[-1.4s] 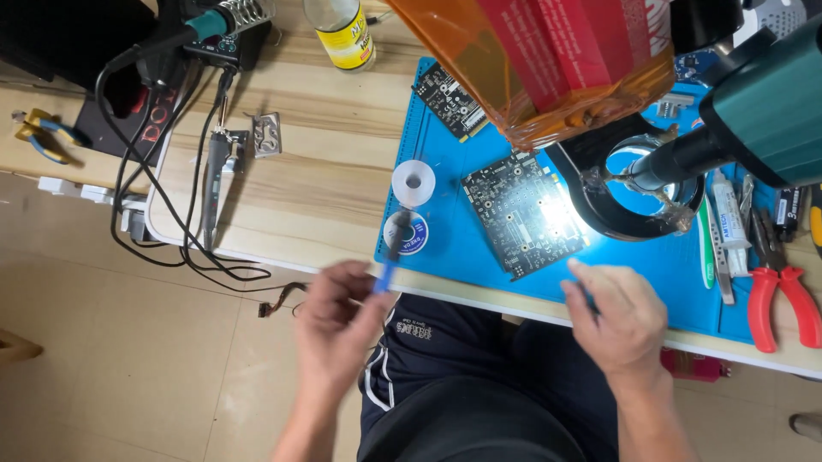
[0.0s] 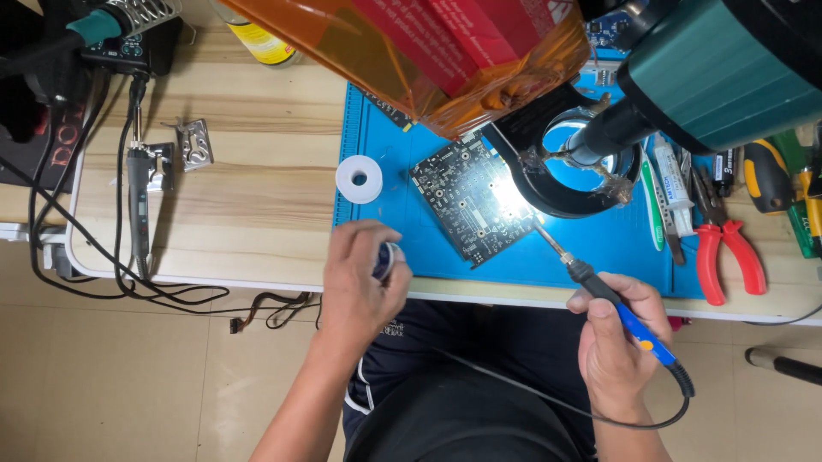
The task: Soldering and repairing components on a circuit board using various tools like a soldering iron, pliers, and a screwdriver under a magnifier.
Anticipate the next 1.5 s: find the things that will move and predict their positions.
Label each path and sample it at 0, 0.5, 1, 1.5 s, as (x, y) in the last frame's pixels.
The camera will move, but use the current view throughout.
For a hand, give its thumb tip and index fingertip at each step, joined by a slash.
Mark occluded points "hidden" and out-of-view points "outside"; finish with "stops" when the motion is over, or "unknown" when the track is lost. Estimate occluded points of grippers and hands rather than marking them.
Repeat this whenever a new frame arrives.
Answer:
small blue-labeled spool: (385, 262) (432, 249) (429, 249) (426, 246)
left hand: (394, 255)/(397, 238) (456, 233)/(456, 225) (451, 232)/(456, 235) (456, 229)/(460, 229)

